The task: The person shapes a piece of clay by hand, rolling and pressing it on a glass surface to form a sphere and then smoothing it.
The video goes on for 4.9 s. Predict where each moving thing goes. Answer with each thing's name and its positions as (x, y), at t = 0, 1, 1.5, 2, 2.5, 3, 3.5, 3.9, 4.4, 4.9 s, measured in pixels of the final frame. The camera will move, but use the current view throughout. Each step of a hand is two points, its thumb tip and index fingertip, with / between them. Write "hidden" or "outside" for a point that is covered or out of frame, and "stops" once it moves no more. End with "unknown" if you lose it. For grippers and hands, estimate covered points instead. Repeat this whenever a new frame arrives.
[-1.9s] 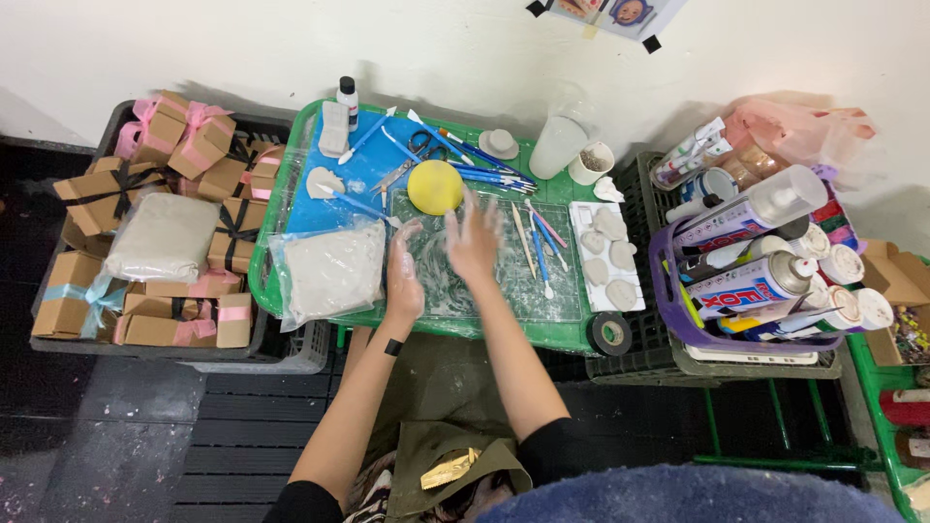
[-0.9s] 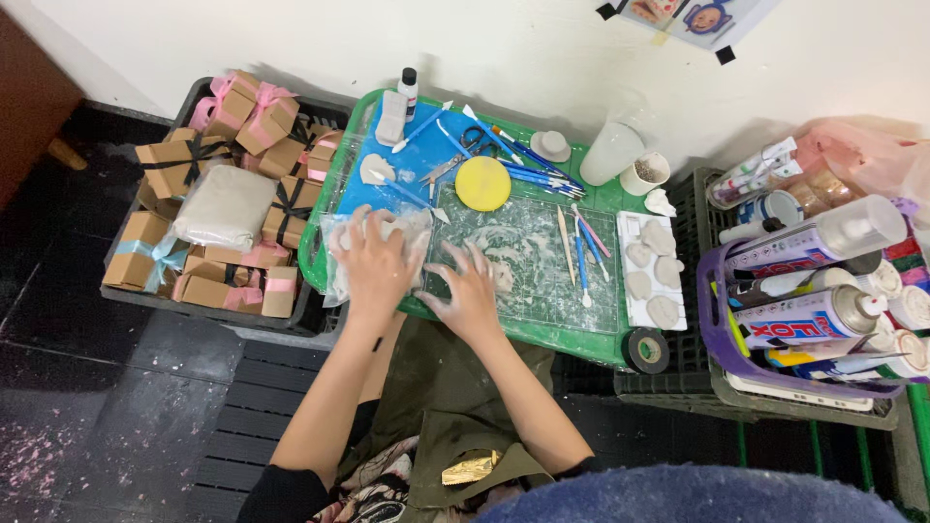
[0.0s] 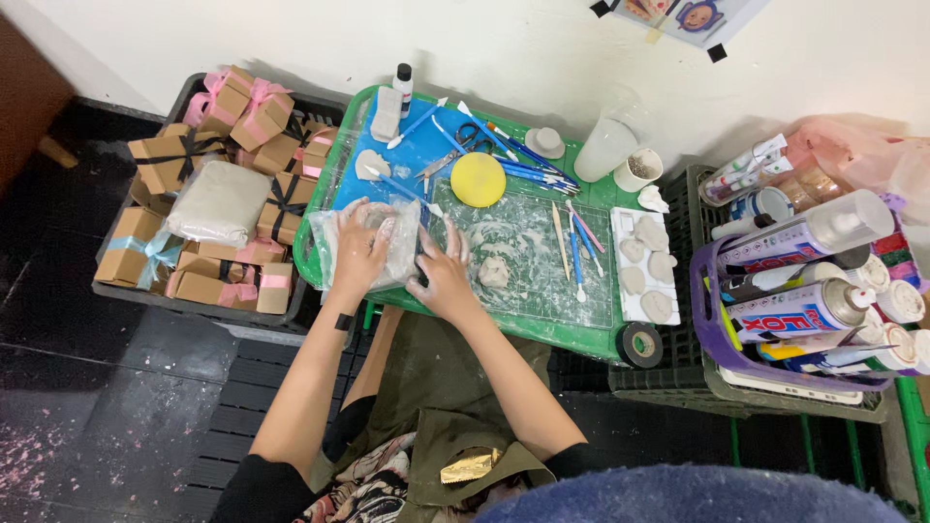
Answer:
small lump of grey clay: (494, 272) (494, 272) (505, 260) (516, 249) (520, 258) (499, 266) (585, 255) (565, 252) (545, 250) (552, 262)
left hand: (393, 228)/(385, 246) (394, 232)/(390, 238) (455, 262)/(450, 234) (537, 287)/(534, 259) (530, 261)/(516, 259) (469, 233)/(500, 224) (465, 232)/(499, 221) (499, 238)/(505, 229) (533, 272)/(523, 242) (536, 284)/(538, 264)
right hand: (410, 283)/(424, 274) (497, 282)/(511, 255) (481, 284)/(496, 265) (621, 262)/(607, 259) (582, 265)/(562, 263) (484, 281)/(499, 250) (614, 234)/(585, 229) (603, 230)/(571, 241) (553, 269)/(549, 230) (546, 278)/(557, 244)

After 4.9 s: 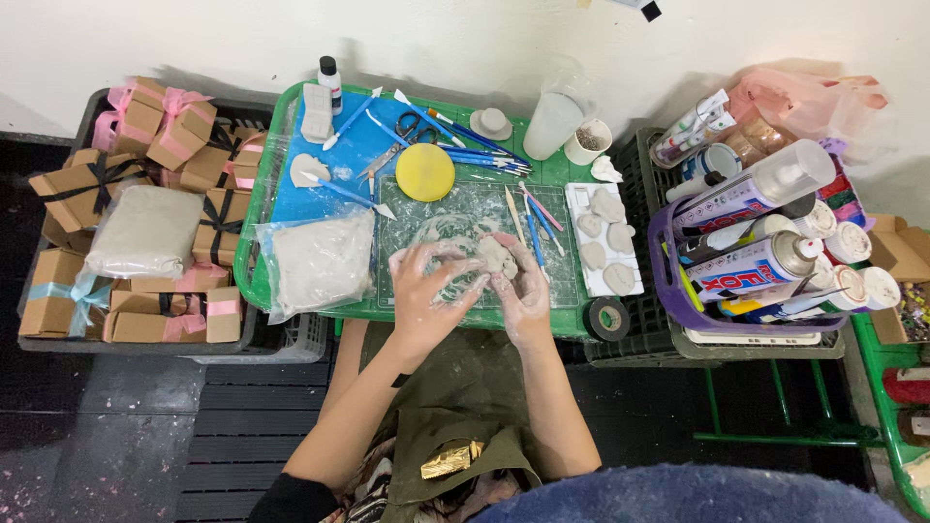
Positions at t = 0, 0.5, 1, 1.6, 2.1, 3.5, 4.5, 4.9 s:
small lump of grey clay: (494, 257) (487, 260) (474, 264) (467, 257) (483, 264) (447, 248) (520, 256) (478, 239)
left hand: (479, 282)/(476, 263) (472, 280)/(471, 266) (459, 275)/(455, 263) (465, 277)/(459, 243) (481, 286)/(479, 257) (394, 242)/(409, 228) stops
right hand: (492, 273)/(500, 235) (486, 271)/(490, 241) (475, 274)/(477, 245) (476, 283)/(500, 234) (513, 249)/(480, 241) (427, 243)/(472, 203) (574, 239)/(534, 257) (510, 228)/(499, 213)

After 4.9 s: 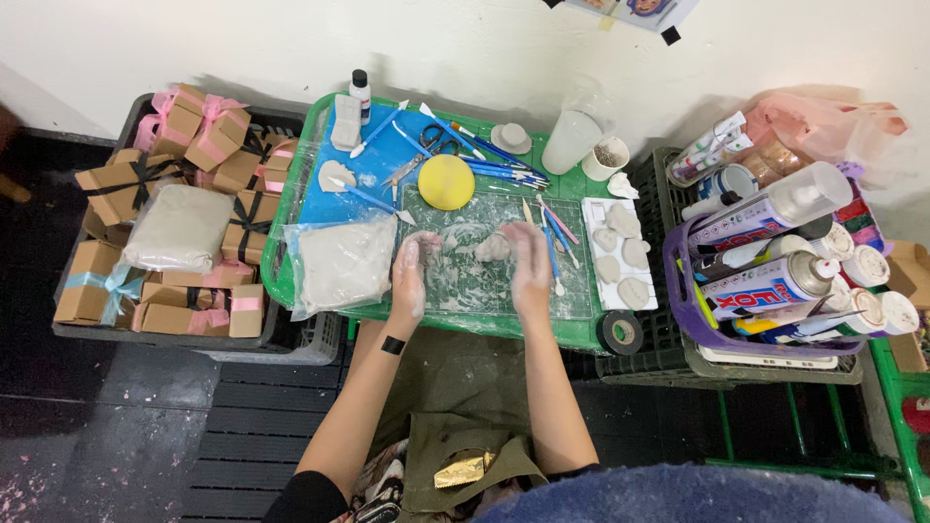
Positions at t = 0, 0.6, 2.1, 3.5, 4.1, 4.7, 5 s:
small lump of grey clay: (493, 248) hidden (493, 259) (478, 272) (476, 279) (482, 261) (470, 258)
left hand: (413, 246)/(432, 237) (394, 247)/(415, 232) (390, 247)/(418, 232) (379, 252)/(413, 228) (380, 256)/(409, 225) stops
right hand: (524, 238)/(514, 224) (422, 241)/(432, 200) (495, 237)/(516, 207) (475, 254)/(495, 219) (467, 283)/(479, 246) (474, 271)/(488, 241) (426, 263)/(426, 235)

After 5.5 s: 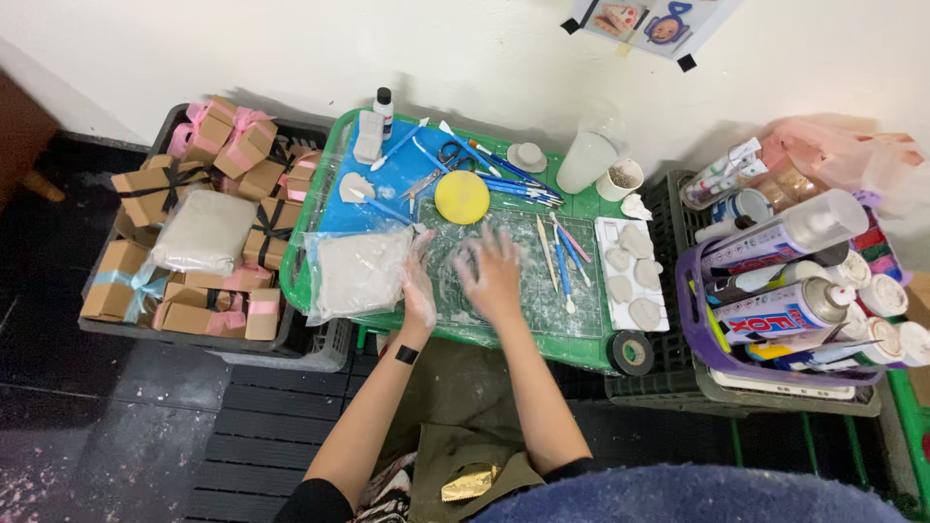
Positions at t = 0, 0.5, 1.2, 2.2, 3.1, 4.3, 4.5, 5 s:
small lump of grey clay: (466, 261) hidden hidden (458, 319) (488, 294) (508, 246) (489, 272) (492, 263)
left hand: (398, 262)/(427, 231) (402, 265)/(429, 233) (399, 262)/(428, 233) (398, 261)/(428, 234) (400, 262)/(430, 235) (406, 265)/(434, 239) (409, 265)/(435, 239) (417, 263)/(448, 245)
right hand: (461, 261)/(471, 239) (472, 258)/(489, 229) (445, 270)/(455, 240) (455, 329)/(467, 309) (486, 306)/(493, 285) (499, 259)/(508, 241) (486, 279)/(496, 262) (488, 272)/(495, 251)

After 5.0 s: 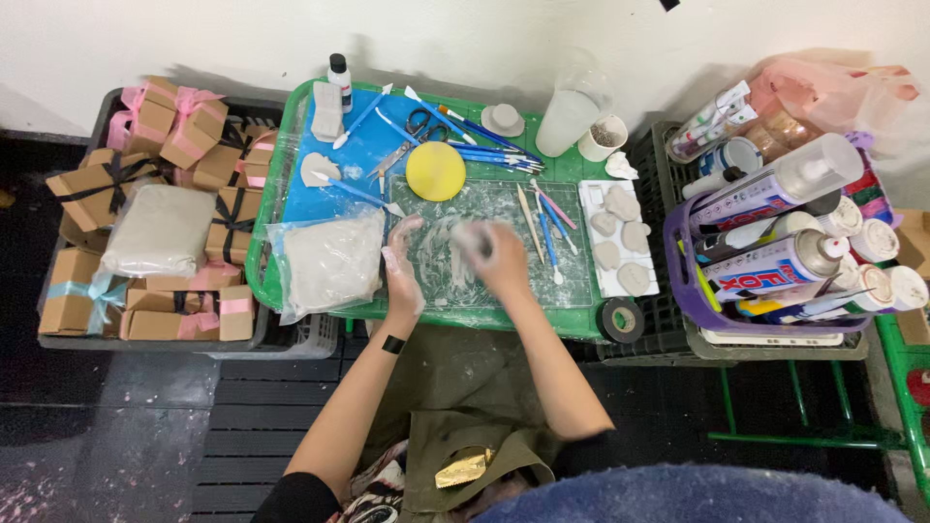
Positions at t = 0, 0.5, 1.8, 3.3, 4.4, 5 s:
small lump of grey clay: (468, 237) (467, 240) (522, 263) (540, 266) (552, 249) (554, 262)
left hand: (385, 246)/(418, 222) (388, 248)/(425, 228) (404, 245)/(433, 230) unknown
right hand: (465, 247)/(471, 224) (467, 249)/(473, 227) (560, 233)/(533, 250) (581, 238)/(546, 264) (534, 245)/(555, 234) (578, 238)/(557, 260)

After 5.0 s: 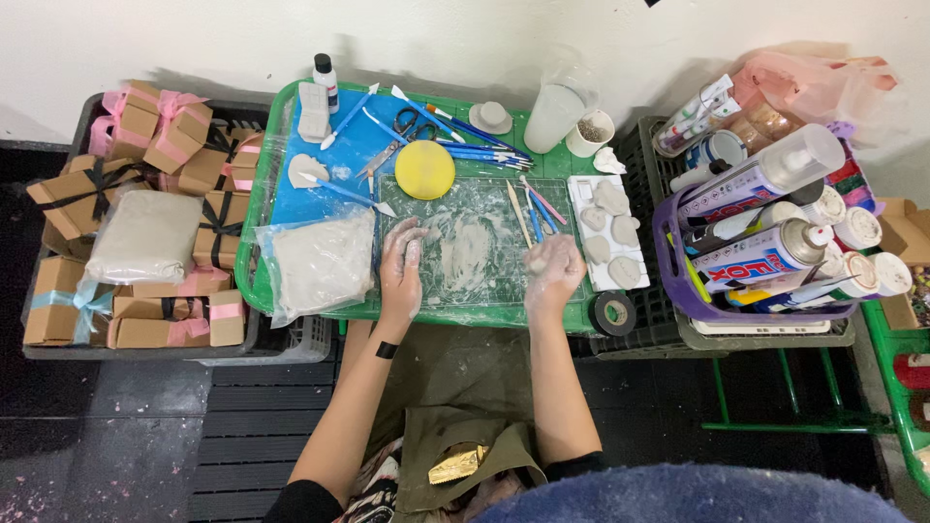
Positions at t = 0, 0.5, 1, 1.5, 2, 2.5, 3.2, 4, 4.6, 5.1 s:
small lump of grey clay: (543, 260) (488, 272) hidden hidden hidden hidden hidden hidden hidden hidden
left hand: (414, 244)/(426, 233) (414, 244)/(424, 234) (394, 248)/(403, 224) (379, 246)/(387, 220) (378, 247)/(386, 218) (368, 253)/(372, 215) (365, 254)/(368, 216) (362, 253)/(372, 216) (354, 259)/(371, 219) (356, 259)/(378, 217)
right hand: (566, 236)/(546, 258) (511, 226)/(507, 199) (447, 190)/(461, 158) (418, 249)/(423, 208) (454, 246)/(461, 206) (396, 215)/(402, 164) (399, 221)/(415, 171) (408, 207)/(427, 153) (395, 207)/(412, 160) (404, 278)/(404, 232)

